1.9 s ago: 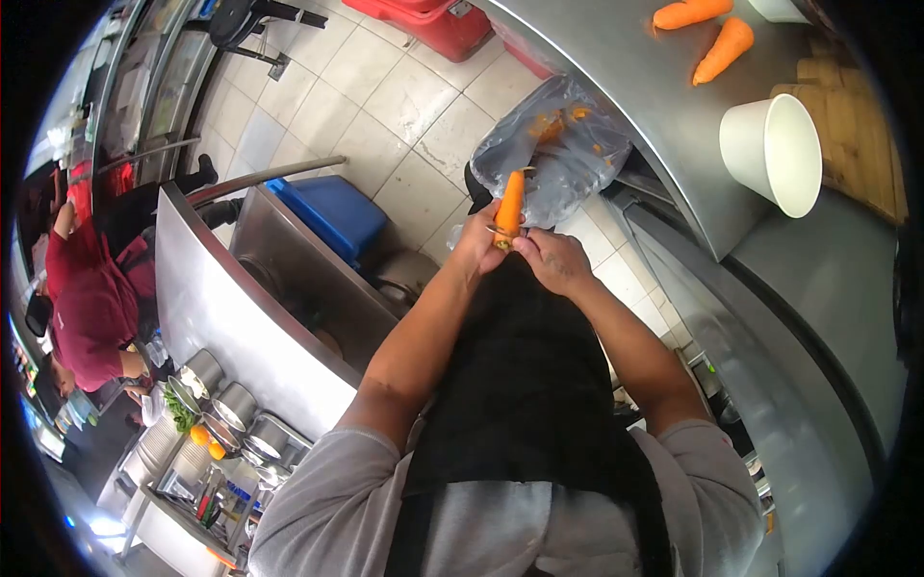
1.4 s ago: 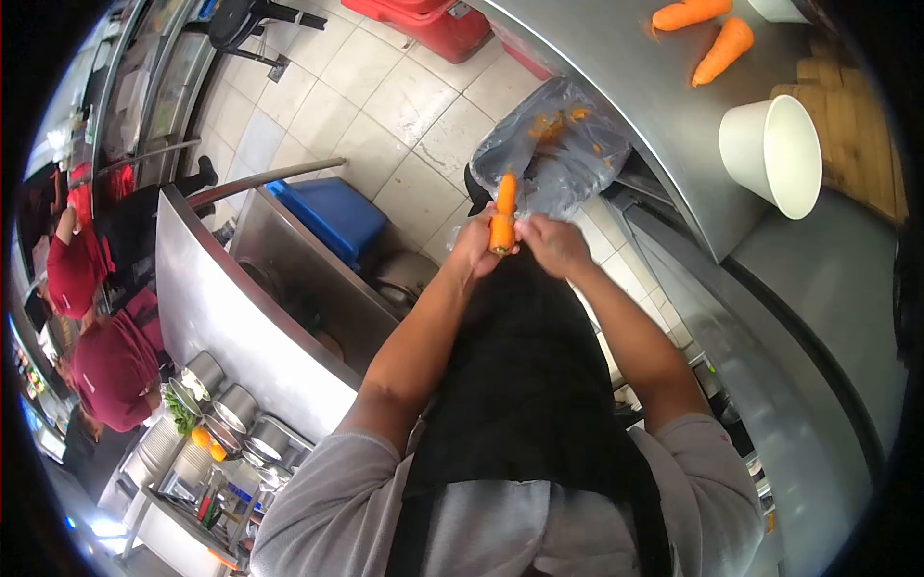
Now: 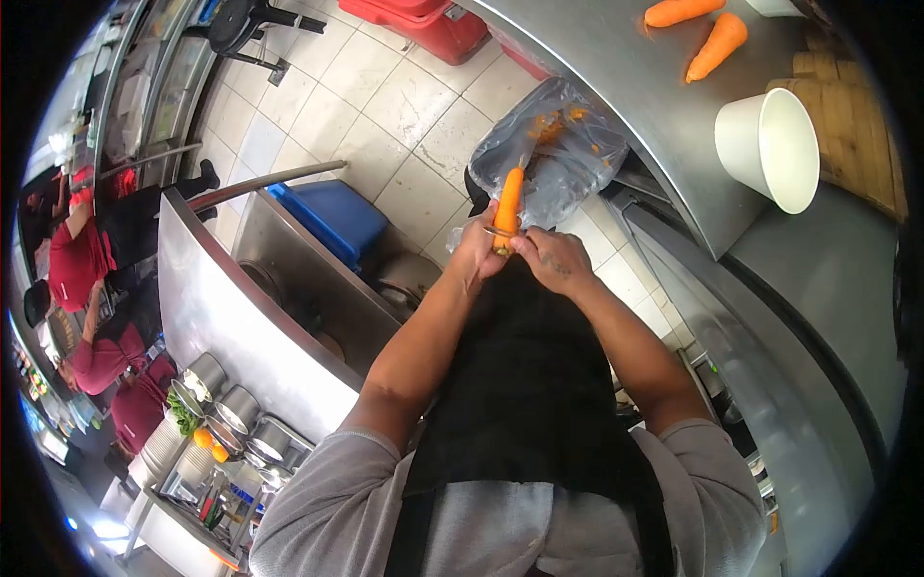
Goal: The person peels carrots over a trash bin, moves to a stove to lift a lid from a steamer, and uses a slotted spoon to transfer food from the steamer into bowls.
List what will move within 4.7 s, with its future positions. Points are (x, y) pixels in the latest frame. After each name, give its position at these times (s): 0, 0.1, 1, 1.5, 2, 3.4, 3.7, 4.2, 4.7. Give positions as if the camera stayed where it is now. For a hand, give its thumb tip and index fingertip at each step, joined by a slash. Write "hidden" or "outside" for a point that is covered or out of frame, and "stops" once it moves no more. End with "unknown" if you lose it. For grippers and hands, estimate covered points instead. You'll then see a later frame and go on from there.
orange carrot: (508, 209) (512, 223) (519, 235) (515, 227) (515, 251) stops
metal vegetable peeler: (507, 234) (525, 205) (544, 180) (549, 260) (535, 209) (540, 221) (559, 207) stops
left hand: (489, 197)/(516, 203) (495, 206)/(521, 215) (507, 216)/(529, 230) (535, 228)/(534, 205) (541, 231)/(533, 221) (543, 239)/(532, 222) (549, 244)/(537, 226) (548, 241)/(533, 221) (541, 237)/(528, 214)
right hand: (517, 235)/(529, 242) (529, 203)/(540, 214) (546, 176)/(556, 187) (531, 222)/(521, 252) (541, 208)/(555, 217) (553, 212)/(564, 222) (564, 208)/(575, 218) stops

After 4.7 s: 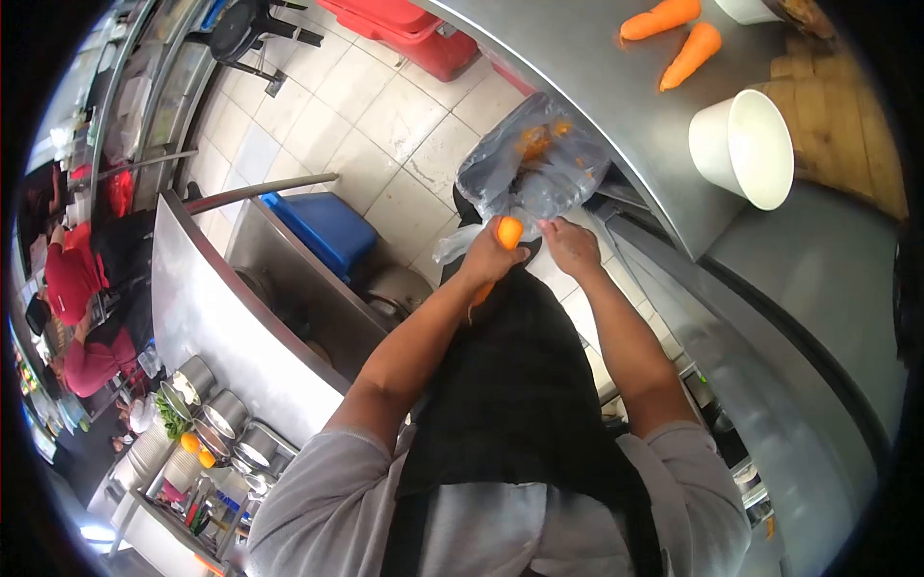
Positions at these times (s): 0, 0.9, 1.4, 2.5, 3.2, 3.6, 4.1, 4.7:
orange carrot: (492, 263) (492, 266) (495, 266) outside outside outside outside hidden
orange carrot: (661, 17) (661, 17) (661, 17) (661, 17) (511, 258) (512, 189) (506, 207) (497, 233)
metal vegetable peeler: (539, 219) (515, 234) (539, 220) (568, 253) (588, 243) (531, 241) (509, 255) (535, 190)
left hand: (523, 245)/(510, 223) (521, 247)/(502, 220) (520, 248)/(501, 232) outside (504, 261)/(513, 248) (497, 193)/(511, 189) (491, 195)/(514, 207) (487, 216)/(509, 227)
right hand: (543, 219)/(555, 228) (522, 232)/(535, 238) (541, 218)/(553, 231) (575, 258)/(577, 268) (555, 261)/(568, 211) (510, 234)/(510, 228) (519, 258)/(535, 256) (544, 190)/(550, 197)

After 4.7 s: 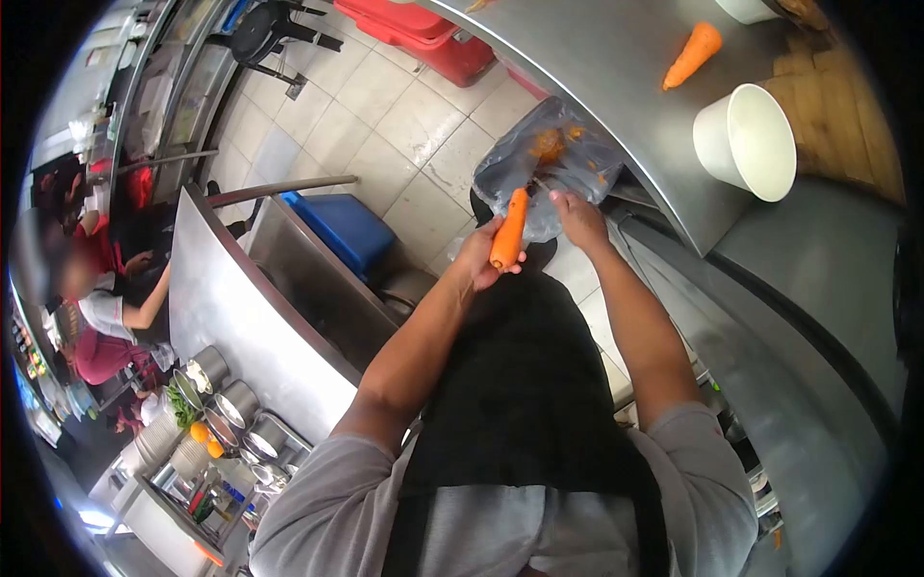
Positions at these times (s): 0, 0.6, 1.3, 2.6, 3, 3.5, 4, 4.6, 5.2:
metal vegetable peeler: (547, 189) (535, 200) (524, 223) (509, 237) (518, 232) (534, 200) (521, 216) (505, 234) (497, 250)
right hand: (556, 189)/(562, 197) (541, 199)/(550, 210) (527, 222)/(536, 238) (512, 236)/(521, 243) (524, 228)/(536, 239) (537, 198)/(547, 213) (526, 211)/(538, 226) (513, 232)/(523, 242) (505, 248)/(518, 255)

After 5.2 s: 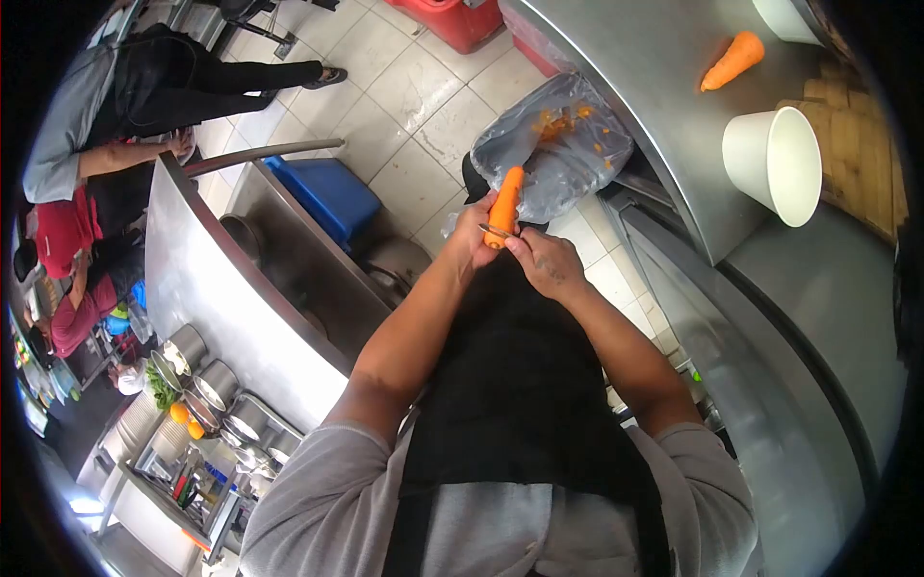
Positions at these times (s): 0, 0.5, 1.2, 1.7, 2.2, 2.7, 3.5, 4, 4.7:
orange carrot: (504, 208) (500, 210) (504, 209) (512, 217) (514, 209) (523, 213) (513, 204) (517, 221) (515, 219)
metal vegetable peeler: (502, 235) (517, 213) (522, 212) (532, 187) (549, 198) (541, 179) (519, 222) (551, 172) (545, 170)
left hand: (492, 187)/(516, 193) (489, 191)/(512, 200) (492, 187)/(513, 200) (503, 198)/(523, 207) (509, 191)/(528, 204) (514, 194)/(537, 207) (509, 187)/(529, 198) (509, 204)/(535, 213) (508, 204)/(532, 209)
right hand: (512, 235)/(523, 242) (524, 211)/(533, 221) (528, 211)/(539, 224) (540, 184)/(549, 198) (553, 191)/(557, 206) (551, 178)/(557, 192) (525, 221)/(535, 227) (560, 172)/(569, 188) (552, 166)/(562, 181)

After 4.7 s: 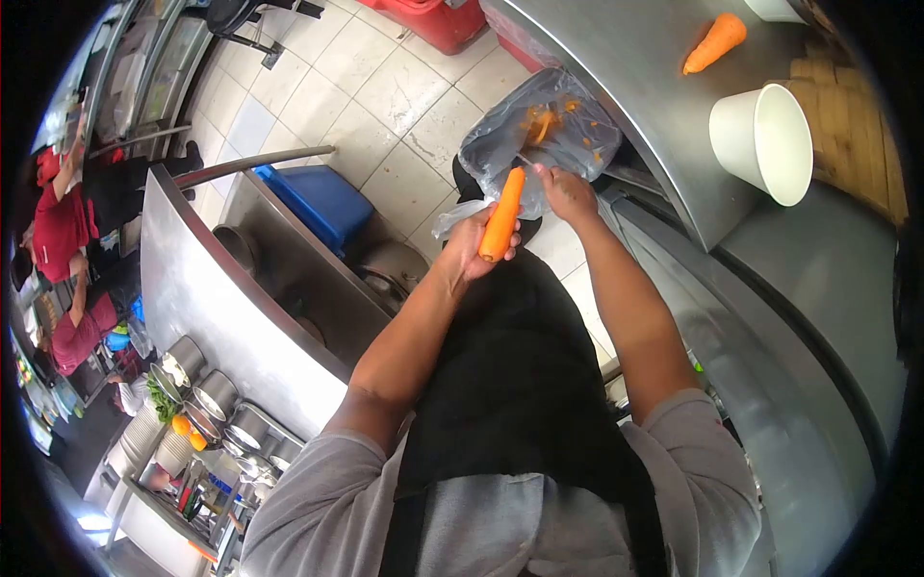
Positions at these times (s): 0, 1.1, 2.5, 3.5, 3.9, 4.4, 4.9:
orange carrot: (502, 215) (504, 227) (506, 218) (503, 235) (514, 222) (507, 236) (510, 235)
metal vegetable peeler: (531, 164) (531, 173) (524, 186) (552, 186) (537, 202) (538, 200) (548, 193)
left hand: (495, 200)/(519, 204) (495, 206)/(511, 221) (536, 195)/(527, 181) (530, 217)/(517, 195) (538, 222)/(513, 196) (536, 224)/(518, 198) (540, 220)/(525, 196)
right hand: (538, 160)/(550, 176) (540, 170)/(552, 185) (537, 188)/(547, 193) (557, 182)/(566, 195) (544, 198)/(557, 211) (544, 196)/(554, 207) (554, 194)/(561, 206)

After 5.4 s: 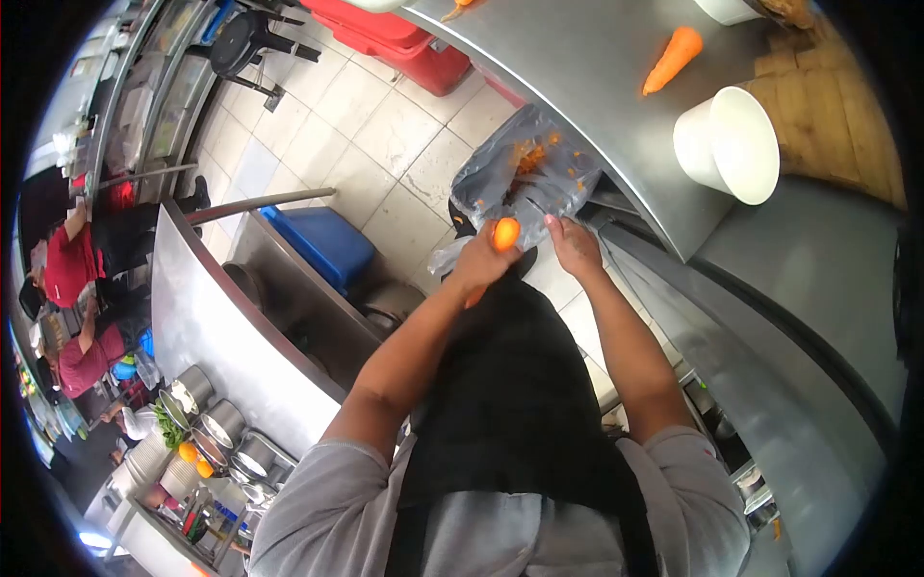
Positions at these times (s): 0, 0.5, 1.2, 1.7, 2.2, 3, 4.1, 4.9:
orange carrot: (491, 261) (490, 265) (496, 249) (482, 211) (507, 16) outside outside hidden
orange carrot: (673, 59) (673, 59) (673, 59) (673, 59) (673, 59) (498, 241) (499, 234) (485, 237)
metal vegetable peeler: (543, 212) (535, 221) (534, 222) (546, 220) (542, 263) (585, 257) (516, 217) (527, 194)
left hand: (516, 246)/(498, 220) (518, 249)/(496, 225) (503, 249)/(488, 231) (491, 212)/(474, 188) (556, 7)/outside (487, 247)/(497, 226) (490, 217)/(508, 232) (480, 220)/(499, 227)
right hand: (549, 216)/(556, 229) (535, 221)/(546, 231) (539, 218)/(550, 232) (551, 221)/(556, 234) (551, 268)/(556, 279) (565, 264)/(596, 220) (522, 218)/(532, 225) (532, 192)/(541, 204)

